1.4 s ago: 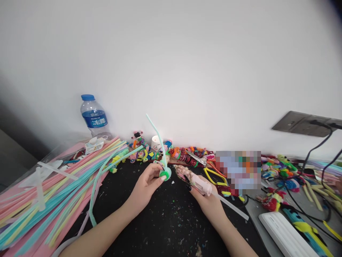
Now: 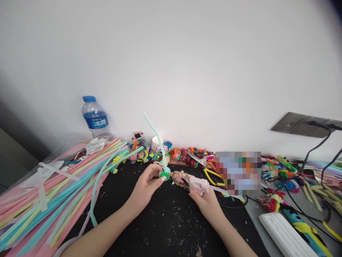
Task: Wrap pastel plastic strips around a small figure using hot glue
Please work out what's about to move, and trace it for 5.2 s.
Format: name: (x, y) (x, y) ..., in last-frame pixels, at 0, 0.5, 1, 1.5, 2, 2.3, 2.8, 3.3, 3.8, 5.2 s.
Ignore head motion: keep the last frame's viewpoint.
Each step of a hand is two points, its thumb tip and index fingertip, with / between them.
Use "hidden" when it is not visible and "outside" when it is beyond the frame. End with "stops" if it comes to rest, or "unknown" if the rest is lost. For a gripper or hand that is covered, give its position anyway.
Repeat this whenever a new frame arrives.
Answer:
green cap wrapped with mint pipe cleaner: (165, 174) (165, 173) (164, 172) (164, 172) (164, 171) (164, 171) (164, 172) (166, 175) (166, 175) (175, 190)
pale pink hot glue gun: (194, 183) (193, 182) (193, 183) (191, 183) (190, 185) (190, 185) (193, 182) (195, 182) (194, 182) (184, 182)
left hand: (165, 177)/(163, 173) (165, 176)/(162, 172) (163, 175)/(160, 171) (163, 174)/(160, 172) (163, 174)/(160, 171) (163, 173)/(160, 171) (164, 174)/(160, 172) (165, 177)/(162, 174) (166, 180)/(165, 176) (172, 195)/(177, 194)
right hand: (187, 188)/(184, 179) (188, 188)/(184, 178) (187, 189)/(183, 180) (187, 189)/(183, 182) (187, 191)/(182, 183) (186, 191)/(182, 184) (187, 189)/(184, 180) (188, 187)/(185, 179) (188, 188)/(184, 179) (187, 197)/(185, 183)

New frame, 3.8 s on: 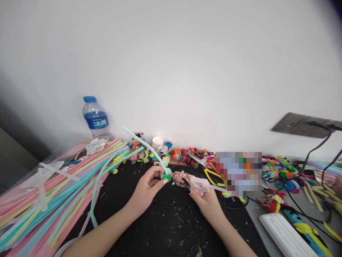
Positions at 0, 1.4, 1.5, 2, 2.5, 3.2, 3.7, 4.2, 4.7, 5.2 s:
green cap wrapped with mint pipe cleaner: (167, 176) (175, 191) (176, 194) (173, 185) (171, 182) (172, 183) (173, 184) stops
pale pink hot glue gun: (194, 182) (185, 182) stops
left hand: (166, 180)/(166, 176) (172, 196)/(178, 195) (173, 199)/(180, 199) (172, 189)/(172, 184) (171, 184)/(167, 180) (171, 184)/(167, 180) (172, 186)/(170, 174) (173, 189)/(174, 176) (175, 192)/(175, 180) (175, 192)/(174, 178)
right hand: (188, 188)/(184, 180) (187, 197)/(185, 184) (187, 196)/(183, 194) (191, 190)/(190, 194) (187, 192)/(186, 199) (182, 198)/(179, 202) (181, 199)/(177, 202) (181, 196)/(178, 200) (182, 195)/(178, 198) (182, 194)/(179, 197)

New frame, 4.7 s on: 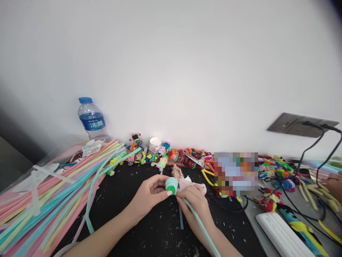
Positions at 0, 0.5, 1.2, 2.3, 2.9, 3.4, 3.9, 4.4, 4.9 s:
left hand: (172, 193)/(172, 181) (172, 193)/(171, 179) (171, 196)/(166, 182) (170, 193)/(171, 184) (171, 193)/(173, 188) (171, 191)/(171, 186) (171, 190)/(171, 185) (171, 191)/(171, 188) (171, 194)/(168, 183)
right hand: (179, 196)/(176, 199) (179, 195)/(176, 198) (181, 194)/(178, 196) (184, 192)/(181, 199) (182, 195)/(180, 203) (181, 197)/(176, 201) (182, 196)/(178, 203) (176, 201)/(172, 205) (181, 195)/(175, 195)

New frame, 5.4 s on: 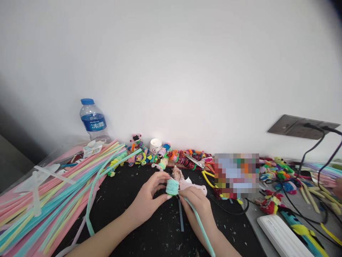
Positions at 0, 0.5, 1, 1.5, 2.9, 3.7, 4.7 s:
green cap wrapped with mint pipe cleaner: (172, 187) (171, 189) (171, 189) (171, 192) (169, 190) (162, 177) (163, 177)
left hand: (169, 196)/(170, 178) (164, 195)/(171, 182) (167, 196)/(172, 182) (170, 197)/(177, 188) (171, 190)/(171, 189) (162, 176)/(162, 173) (159, 174)/(161, 171)
right hand: (182, 195)/(177, 195) (181, 196)/(176, 196) (181, 195)/(176, 195) (181, 196)/(176, 196) (180, 201)/(173, 202) (191, 199)/(182, 179) (185, 193)/(184, 194)

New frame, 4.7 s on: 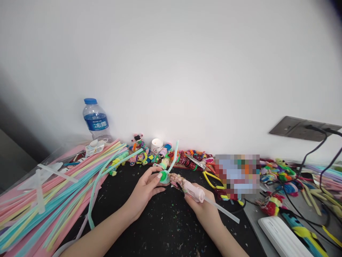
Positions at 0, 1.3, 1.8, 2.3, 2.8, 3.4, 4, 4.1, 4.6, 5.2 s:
green cap wrapped with mint pipe cleaner: (164, 177) (163, 175) (161, 173) (172, 192) (171, 187) stops
pale pink hot glue gun: (189, 188) (188, 191) (190, 182) (183, 184) stops
left hand: (161, 174)/(163, 170) (161, 173)/(162, 170) (158, 171)/(158, 168) (172, 192)/(173, 189) (170, 188)/(169, 183) (171, 187)/(166, 182) (174, 191)/(168, 185) (174, 190)/(168, 182) (172, 195)/(171, 179) (169, 195)/(174, 182)
right hand: (186, 193)/(185, 194) (185, 195)/(188, 200) (190, 189)/(188, 183) (189, 195)/(189, 187) (188, 194)/(187, 202) (181, 201)/(177, 206) (179, 201)/(174, 204) (179, 201)/(175, 204) (182, 197)/(178, 198) (184, 196)/(180, 195)

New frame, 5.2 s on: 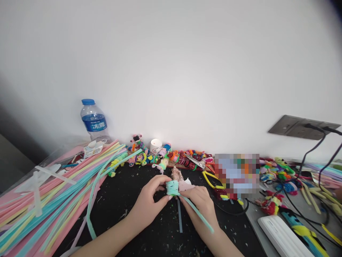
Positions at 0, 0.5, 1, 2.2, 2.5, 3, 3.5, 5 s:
green cap wrapped with mint pipe cleaner: (173, 188) (174, 190) (174, 192) (171, 192) (170, 191) (170, 189) (169, 188) (163, 177)
pale pink hot glue gun: (182, 184) (182, 184) (182, 184) (182, 184) (182, 184) (182, 184) (182, 184) (190, 187)
left hand: (168, 195)/(173, 182) (173, 198)/(171, 185) (175, 198)/(171, 185) (170, 192)/(172, 188) (170, 191)/(171, 189) (169, 190)/(170, 185) (169, 188)/(165, 187) (161, 178)/(160, 171)
right hand: (183, 197)/(179, 196) (185, 196)/(181, 203) (188, 197)/(188, 206) (185, 198)/(181, 200) (183, 198)/(179, 199) (181, 199)/(177, 200) (183, 201)/(177, 201) (186, 192)/(184, 191)

